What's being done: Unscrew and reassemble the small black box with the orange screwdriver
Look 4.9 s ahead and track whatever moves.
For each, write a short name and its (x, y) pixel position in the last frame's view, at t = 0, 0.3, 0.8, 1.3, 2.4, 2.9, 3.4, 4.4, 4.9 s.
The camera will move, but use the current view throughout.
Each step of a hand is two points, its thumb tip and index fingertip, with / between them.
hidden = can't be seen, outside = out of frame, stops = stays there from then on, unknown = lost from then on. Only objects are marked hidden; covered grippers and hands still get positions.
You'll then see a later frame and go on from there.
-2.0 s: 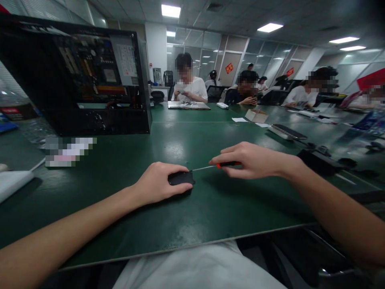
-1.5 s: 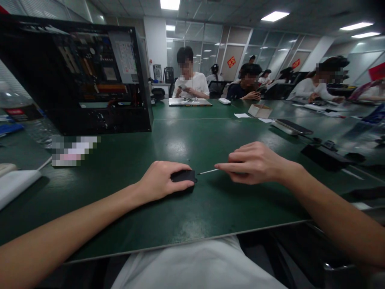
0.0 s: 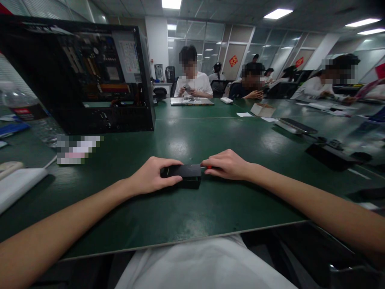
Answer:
orange and black screwdriver: (208, 167) (208, 164) (204, 163) hidden (203, 173) stops
small black box with circuit board: (186, 177) (185, 179) (182, 177) (181, 177) hidden (284, 136) stops
black box lid: (183, 169) (182, 163) (169, 151) (176, 155) (182, 162) (189, 161) (217, 128) (287, 128) (285, 128)
left hand: (182, 179)/(184, 167) (182, 171)/(183, 161) (168, 145)/(168, 156) (174, 155)/(176, 154) (182, 162)/(182, 169) (185, 166)/(182, 162) (186, 165)/(186, 161) (185, 169)/(189, 172) (186, 170)/(189, 173)
right hand: (206, 173)/(202, 167) (207, 170)/(203, 163) (204, 166)/(201, 163) (183, 193)/(178, 167) unknown

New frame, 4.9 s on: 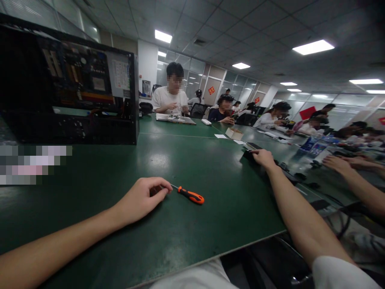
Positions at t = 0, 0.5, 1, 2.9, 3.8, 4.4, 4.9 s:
small black box with circuit board: hidden hidden hidden hidden hidden (283, 176) (252, 161)
black box lid: hidden hidden hidden hidden hidden (284, 171) (253, 156)
left hand: (170, 191)/(173, 194) (169, 192)/(172, 196) (169, 191)/(173, 195) (168, 196)/(173, 198) (168, 198)/(174, 202) (167, 200)/(173, 205) (165, 186)/(170, 187)
right hand: (250, 155)/(253, 153) (254, 156)/(257, 153) (258, 160)/(261, 158) (246, 155)/(248, 153) (250, 155)/(252, 152) (276, 166)/(282, 169) (252, 163)/(260, 162)

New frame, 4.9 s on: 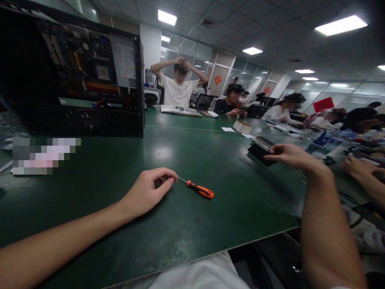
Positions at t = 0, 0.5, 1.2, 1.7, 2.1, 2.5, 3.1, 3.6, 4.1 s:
orange and black screwdriver: (195, 187) (195, 187) (209, 150) (193, 153) (197, 155) (193, 157) (190, 162) (190, 166) (205, 176)
small black box with circuit board: (262, 155) (172, 193) (178, 193) (180, 193) (177, 194) (180, 194) (180, 193) (182, 192) (178, 194)
black box lid: (263, 150) (172, 188) (177, 186) (179, 187) (177, 188) (179, 187) (180, 186) (181, 185) (178, 188)
left hand: (175, 180)/(179, 180) (168, 171)/(175, 171) (179, 194)/(183, 182) (184, 195)/(187, 182) (175, 206)/(183, 174) (169, 201)/(175, 183) (172, 200)/(179, 182) (183, 194)/(186, 182) (185, 200)/(187, 187)
right hand: (262, 157)/(271, 157) (180, 205)/(182, 190) (207, 144)/(210, 144) (190, 152)/(190, 149) (197, 160)/(190, 154) (192, 154)/(187, 150) (190, 159)/(184, 155) (188, 173)/(179, 164) (206, 176)/(202, 174)

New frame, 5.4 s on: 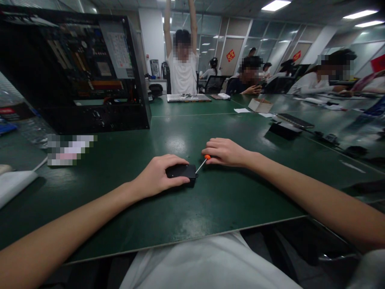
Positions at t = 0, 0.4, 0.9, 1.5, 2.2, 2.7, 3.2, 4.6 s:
orange and black screwdriver: (208, 158) (204, 160) (201, 162) (199, 160) (203, 153) (181, 155) (181, 155) (194, 194)
small black box with circuit board: (182, 176) (184, 175) (184, 174) (187, 176) (186, 175) (185, 176) (285, 135) (314, 149)
black box lid: (181, 170) (183, 170) (183, 168) (186, 168) (167, 147) (164, 162) (176, 169) hidden
left hand: (189, 180)/(189, 167) (189, 181)/(190, 166) (183, 180)/(183, 166) (185, 179)/(185, 166) (166, 145)/(168, 159) (163, 154)/(163, 154) (176, 164)/(177, 159) (189, 193)/(200, 186)
right hand: (206, 164)/(204, 156) (202, 167)/(201, 159) (203, 166)/(197, 160) (204, 164)/(193, 158) (207, 159)/(197, 153) (190, 184)/(181, 163) (282, 142)/(285, 129) unknown

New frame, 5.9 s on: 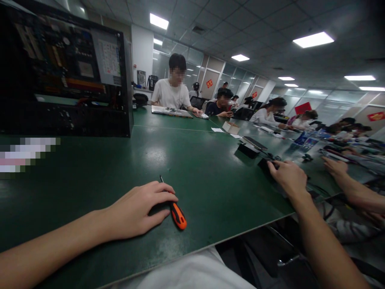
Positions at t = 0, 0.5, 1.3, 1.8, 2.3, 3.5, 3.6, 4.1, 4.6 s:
orange and black screwdriver: (174, 209) (174, 209) (174, 209) (174, 209) (174, 208) (198, 147) (199, 146) (204, 146) (199, 153)
small black box with circuit board: (248, 151) (248, 151) (248, 151) (248, 151) hidden (165, 187) (165, 187) (168, 185) (166, 191)
black box lid: (250, 147) (250, 147) (250, 147) (250, 147) hidden (166, 179) (166, 179) (167, 178) (165, 184)
left hand: (168, 211)/(180, 204) (167, 211)/(179, 204) (166, 211)/(178, 204) (166, 212)/(179, 204) (167, 208)/(172, 206) (148, 156)/(148, 151) (146, 155)/(147, 149) (170, 189)/(171, 174) (171, 190)/(172, 180)
right hand: (267, 162)/(272, 164) (267, 163)/(267, 163) (281, 160)/(278, 165) (265, 161)/(269, 167) unknown

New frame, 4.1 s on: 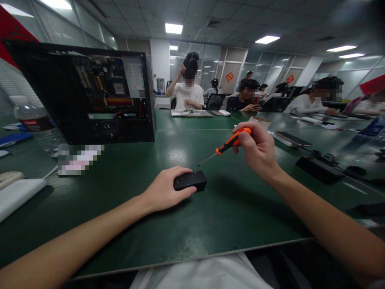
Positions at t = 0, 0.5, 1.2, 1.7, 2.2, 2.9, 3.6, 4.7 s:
orange and black screwdriver: (226, 145) (220, 153) (211, 152) (205, 147) (201, 146) (194, 155) (184, 159) (185, 165)
small black box with circuit board: (191, 184) (190, 190) (189, 188) (189, 189) stops
black box lid: (190, 177) (189, 183) stops
left hand: (193, 188)/(193, 174) (194, 189)/(195, 180) (194, 189)/(195, 180) (193, 189)/(195, 179) (194, 190)/(197, 180) (187, 195)/(189, 181) (188, 194)/(188, 181) (186, 198)/(187, 184)
right hand: (239, 132)/(233, 134) (228, 137)/(224, 140) (213, 137)/(213, 140) (203, 129)/(205, 133) (198, 129)/(199, 133) (196, 155)/(188, 156) (190, 161)/(183, 164) (185, 170)/(175, 169)

